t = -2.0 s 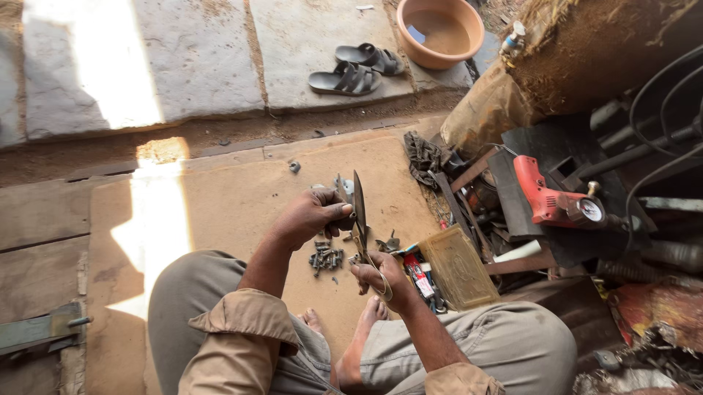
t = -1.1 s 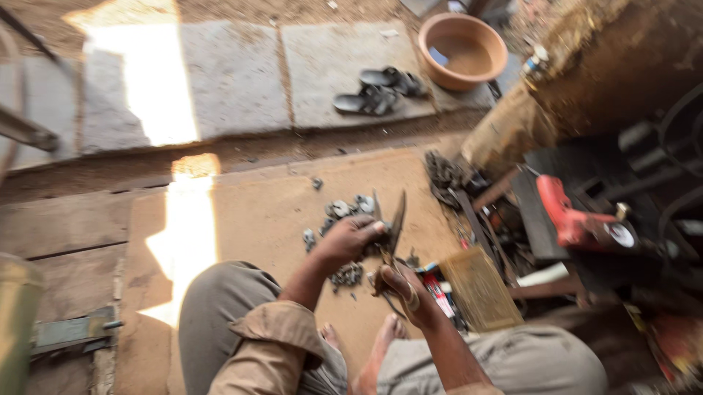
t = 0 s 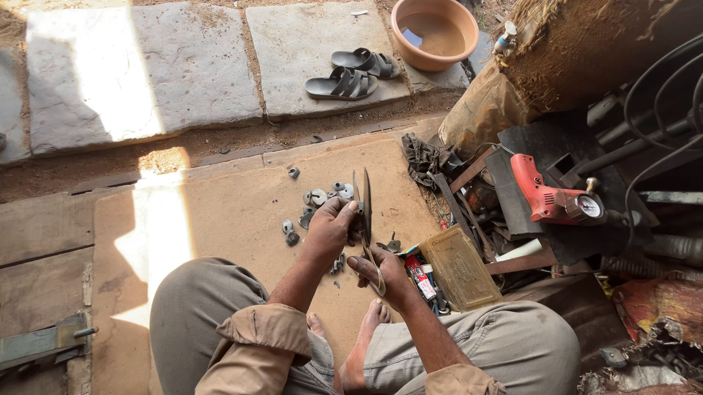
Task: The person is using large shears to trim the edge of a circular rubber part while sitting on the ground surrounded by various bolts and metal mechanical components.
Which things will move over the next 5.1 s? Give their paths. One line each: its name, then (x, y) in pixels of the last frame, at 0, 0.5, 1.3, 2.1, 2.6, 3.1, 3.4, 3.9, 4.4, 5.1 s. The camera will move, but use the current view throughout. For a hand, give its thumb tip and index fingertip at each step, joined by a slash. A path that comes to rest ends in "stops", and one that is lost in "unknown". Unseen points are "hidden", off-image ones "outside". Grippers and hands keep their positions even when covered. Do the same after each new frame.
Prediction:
left hand: (354, 203)/(359, 214) (358, 213)/(360, 220) (356, 208)/(360, 218) (344, 205)/(340, 218) (356, 206)/(362, 216) (352, 211)/(354, 221) (349, 207)/(351, 218) (356, 217)/(350, 229) (354, 205)/(353, 211) (363, 215)/(361, 204)

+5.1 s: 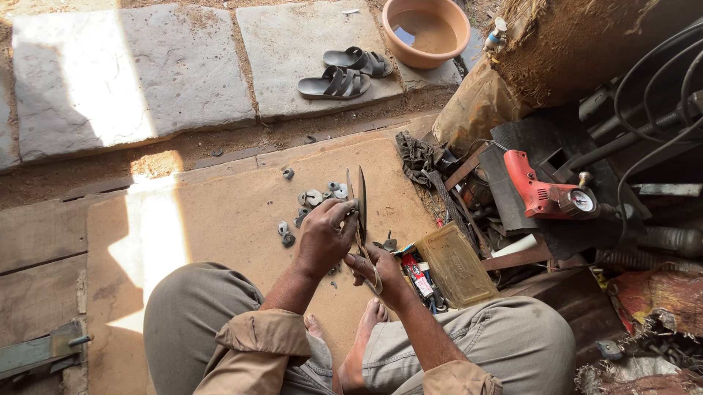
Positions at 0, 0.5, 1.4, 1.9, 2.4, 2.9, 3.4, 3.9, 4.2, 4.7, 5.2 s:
left hand: (357, 214)/(355, 203) (354, 222)/(355, 213) (349, 218)/(346, 212) (351, 224)/(347, 223) (348, 220)/(347, 211) (348, 222)/(345, 222) (348, 217)/(343, 207) (349, 225)/(338, 227) (344, 221)/(339, 222) (350, 224)/(342, 224) (347, 223)/(341, 217)

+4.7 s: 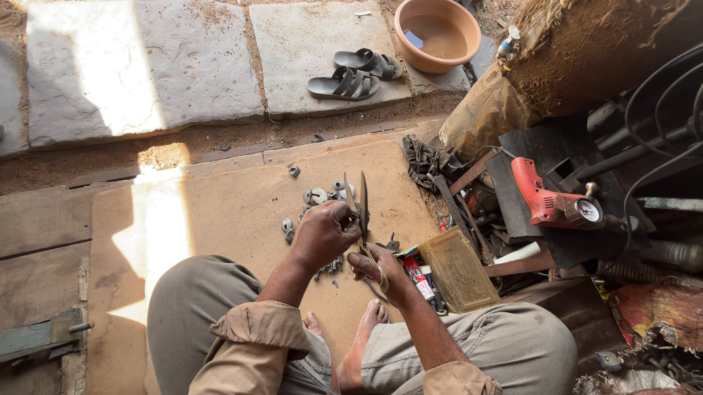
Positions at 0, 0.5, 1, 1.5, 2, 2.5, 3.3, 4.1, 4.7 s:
large brass-handled shears: (364, 229) (360, 226) (360, 227) (416, 206) (419, 202) (410, 195) (403, 194) (378, 229) (323, 291)
round black rubber valve piece: (354, 217) (353, 212) (336, 205) (329, 215) (323, 224) (323, 224) (323, 224) (323, 224) hidden
round black rubber valve piece: hidden hidden (358, 234) (358, 234) (358, 234) (358, 234) (356, 229) (340, 185) (320, 200)
left hand: (357, 223)/(349, 223) (354, 222)/(349, 216) (339, 212)/(337, 209) (328, 225)/(323, 222) (331, 260)/(333, 255) (335, 260)/(340, 245) (355, 242)/(355, 234) (331, 186)/(337, 171) (338, 204)/(338, 199)
right hand: (353, 258)/(353, 262) (354, 261)/(360, 265) (357, 257)/(366, 265) (400, 229)/(400, 237) (401, 235)/(401, 245) (402, 236)/(402, 246) (395, 238)/(395, 249) (355, 248)/(367, 258) (352, 312)/(352, 305)

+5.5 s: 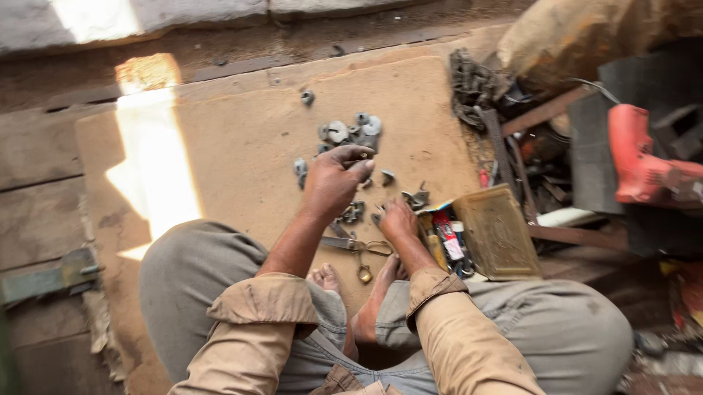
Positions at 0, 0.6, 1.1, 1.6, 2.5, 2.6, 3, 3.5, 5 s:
round black rubber valve piece: (356, 158) (381, 170) (388, 186) (386, 182) (391, 184) stops
small metal valve tool: (380, 210) (420, 171) (417, 181) (412, 179) (412, 178) (414, 180) (416, 180) (418, 178) (411, 180)
left hand: (372, 163)/(373, 154) (396, 167)/(393, 160) (398, 181)/(397, 173) (392, 174)/(391, 170) (398, 182)/(398, 173) stops
right hand: (385, 212)/(383, 205) (423, 170)/(416, 158) (417, 176)/(411, 165) (420, 175)/(417, 168) (418, 175)/(419, 161) (419, 176)/(415, 166) (432, 167)/(424, 164) (426, 165)/(429, 180) (421, 171)/(423, 177)

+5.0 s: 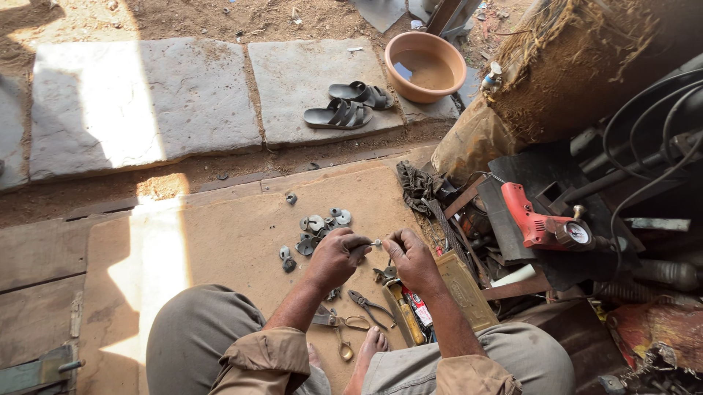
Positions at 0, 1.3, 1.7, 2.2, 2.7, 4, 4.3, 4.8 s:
large brass-handled shears: (335, 320) (335, 320) (335, 320) (335, 320) (335, 320) (339, 317) (331, 312) (380, 251)
round black rubber valve piece: (361, 245) (362, 242) (362, 246) (358, 247) (352, 242) (330, 234) (335, 227) (333, 215)
small metal valve tool: (377, 242) (403, 246) (378, 248) hidden hidden hidden hidden hidden
left hand: (370, 249)/(370, 244) (371, 246)/(369, 234) (372, 251)/(372, 232) (364, 253)/(363, 232) (350, 247)/(358, 228) (333, 234)/(336, 225) (336, 224)/(338, 216) (330, 213)/(331, 208)
right hand: (385, 240)/(389, 246) (409, 232)/(406, 231) (376, 247)/(377, 246) (426, 264)/(427, 262) (381, 303)/(380, 304) (356, 340)/(355, 333) (333, 324)/(350, 328) (369, 279)/(376, 279)

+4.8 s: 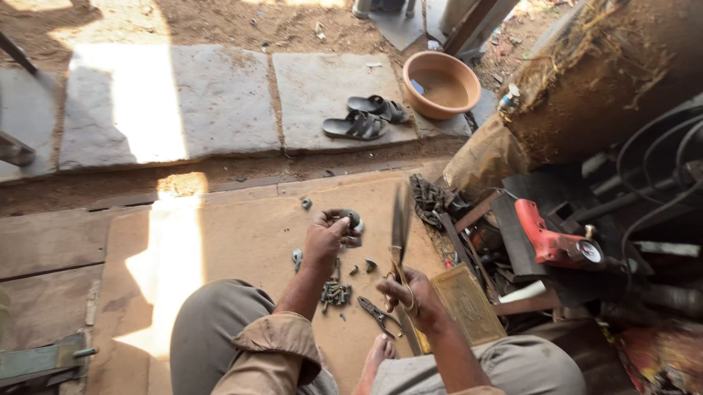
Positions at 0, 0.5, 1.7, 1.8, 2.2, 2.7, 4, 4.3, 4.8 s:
large brass-handled shears: (398, 252) (386, 248) (387, 249) (388, 249) (383, 245) (387, 245) (380, 252) (386, 260) (425, 253)
round black rubber valve piece: (348, 221) (357, 222) (373, 237) (374, 237) (367, 227) (371, 236) (359, 231) (359, 225) (378, 178)
left hand: (345, 218)/(346, 214) (349, 218)/(354, 219) (371, 232)/(373, 237) (371, 232)/(372, 236) (364, 225)/(367, 227) (368, 232)/(371, 234) (359, 230)/(361, 237) (355, 224)/(360, 228) (372, 175)/(374, 185)
right hand: (380, 284)/(386, 285) (365, 281)/(373, 284) (377, 278)/(366, 283) (378, 278)/(367, 286) (365, 281)/(368, 288) (371, 281)/(372, 289) (359, 281)/(363, 286) (355, 268)/(357, 276) (374, 238)/(367, 246)

